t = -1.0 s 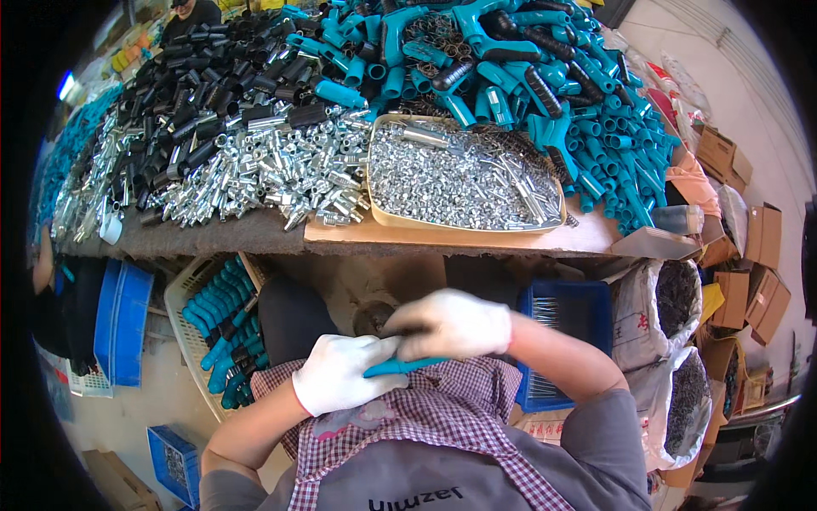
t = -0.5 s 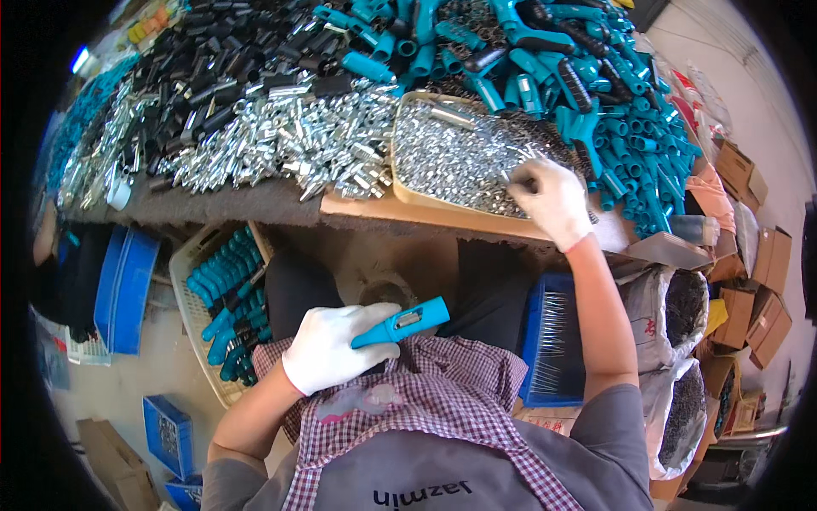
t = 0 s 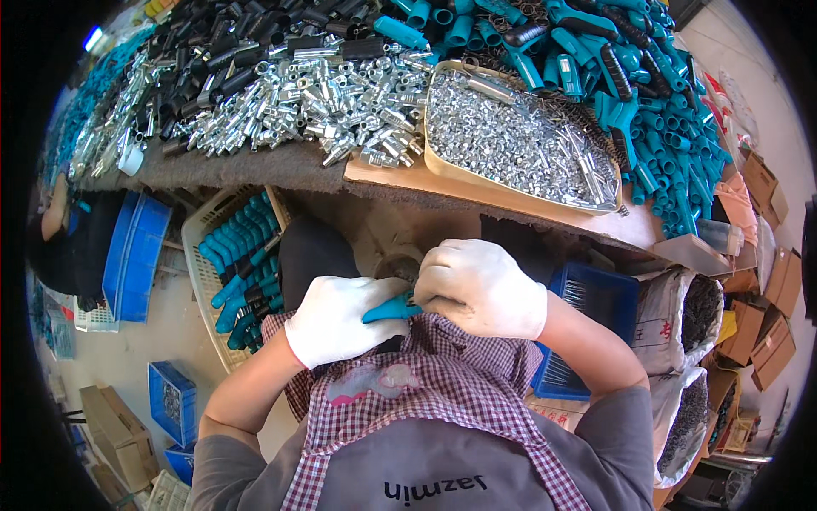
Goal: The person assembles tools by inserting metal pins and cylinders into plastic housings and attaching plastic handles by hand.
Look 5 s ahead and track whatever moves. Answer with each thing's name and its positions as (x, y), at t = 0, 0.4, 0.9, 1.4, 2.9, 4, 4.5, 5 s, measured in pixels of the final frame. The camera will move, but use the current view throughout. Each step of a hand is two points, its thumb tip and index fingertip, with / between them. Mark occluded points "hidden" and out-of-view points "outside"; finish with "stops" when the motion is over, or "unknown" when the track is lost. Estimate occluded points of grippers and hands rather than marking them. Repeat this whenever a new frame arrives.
teal plastic tool housing: (398, 308) (404, 308) (411, 298) (409, 279) (411, 270) (375, 236) (308, 220) (327, 234)
black plastic grip sleeve: (363, 49) (363, 49) (363, 49) (363, 49) (363, 49) (363, 49) (348, 47) (386, 99)
left hand: (404, 330)/(402, 295) (405, 332)/(404, 296) (397, 317)/(407, 279) (393, 307)/(399, 265) (393, 301)/(398, 263) (360, 263)/(367, 227) (283, 246)/(311, 212) (305, 256)/(327, 225)
right hand: (434, 306)/(431, 298) (431, 310)/(434, 290) (421, 278)/(435, 266) (520, 138)/(519, 134) (496, 135)/(501, 135) (381, 244)/(389, 230) (364, 80)/(359, 64) (398, 108)/(392, 75)

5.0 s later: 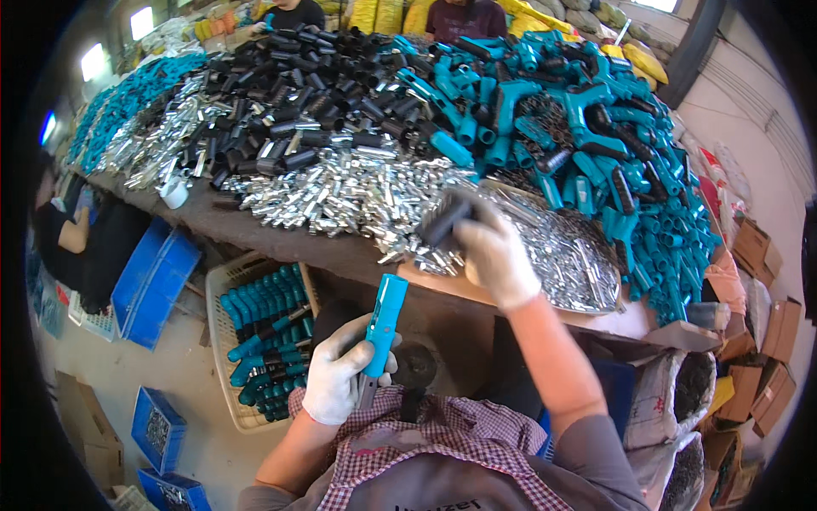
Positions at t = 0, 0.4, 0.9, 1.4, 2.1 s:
teal plastic tool housing: (382, 327) (441, 360) (438, 349) (462, 369) (451, 357)
black plastic grip sleeve: (443, 220) (492, 309) (503, 317) (480, 348) (463, 354)
left hand: (369, 346)/(376, 317) (433, 373)/(433, 351) (438, 365)/(432, 341) (466, 376)/(456, 342) (452, 374)/(453, 336)
right hand: (453, 230)/(447, 197) (511, 320)/(498, 270) (510, 328)/(510, 288) (490, 356)/(489, 319) (554, 319)/(554, 305)

